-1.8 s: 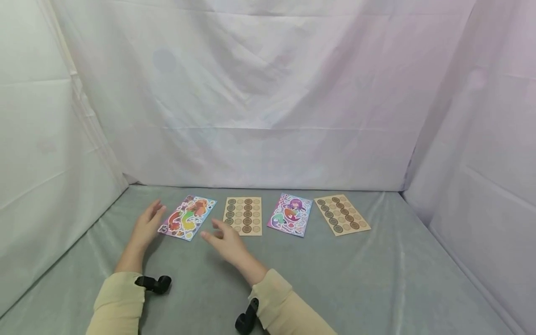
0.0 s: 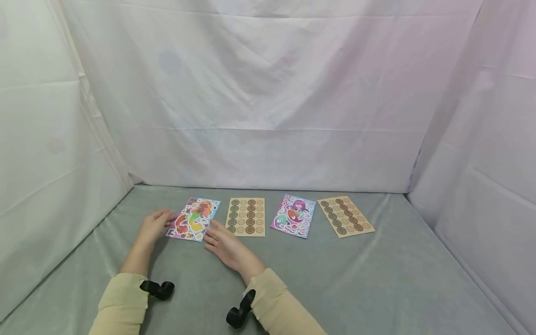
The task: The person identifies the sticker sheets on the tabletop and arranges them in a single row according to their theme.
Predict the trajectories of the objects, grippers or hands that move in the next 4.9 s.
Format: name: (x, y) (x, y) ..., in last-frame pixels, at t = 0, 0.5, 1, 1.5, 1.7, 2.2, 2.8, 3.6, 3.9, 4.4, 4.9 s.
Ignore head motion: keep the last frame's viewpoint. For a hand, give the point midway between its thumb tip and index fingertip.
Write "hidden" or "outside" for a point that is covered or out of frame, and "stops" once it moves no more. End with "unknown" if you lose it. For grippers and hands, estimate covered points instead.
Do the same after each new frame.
orange-haired mermaid sticker sheet: (194, 219) (194, 220) (194, 220) (192, 221) (191, 223) (193, 222) (197, 221) (191, 223) (188, 227) (190, 229) (188, 236)
left hand: (167, 212) (167, 213) (169, 213) (169, 216) (170, 218) (170, 217) (175, 216) (171, 214) (171, 217) (172, 220) (169, 226)
right hand: (208, 226) (209, 226) (210, 227) (211, 230) (212, 230) (211, 231) (214, 229) (211, 228) (209, 230) (212, 232) (211, 239)

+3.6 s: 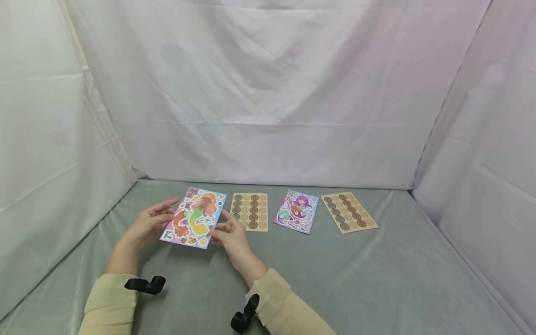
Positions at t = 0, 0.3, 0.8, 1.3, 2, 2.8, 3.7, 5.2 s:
orange-haired mermaid sticker sheet: (194, 217) (191, 221) (194, 223) (192, 230) (188, 241) (184, 252) (182, 262) (183, 266)
left hand: (175, 209) (175, 211) (176, 214) (173, 220) (168, 231) (165, 239) (163, 249) (166, 250)
right hand: (214, 222) (212, 224) (215, 227) (214, 233) (210, 243) (209, 253) (207, 261) (204, 264)

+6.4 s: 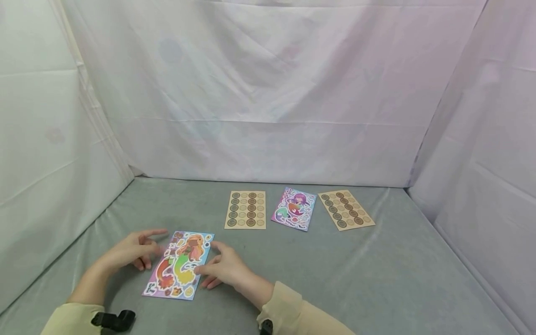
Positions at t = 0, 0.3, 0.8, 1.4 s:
left hand: (162, 241) (160, 236) (159, 229) (163, 222)
right hand: (201, 258) (205, 252) (210, 242) (219, 230)

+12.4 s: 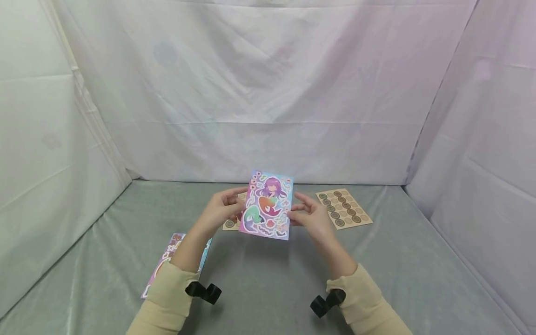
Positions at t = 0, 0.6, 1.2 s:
purple-haired mermaid sticker sheet: (267, 205) (260, 215) (253, 227)
left hand: (248, 198) (239, 207) (232, 221)
right hand: (293, 205) (285, 215) (277, 225)

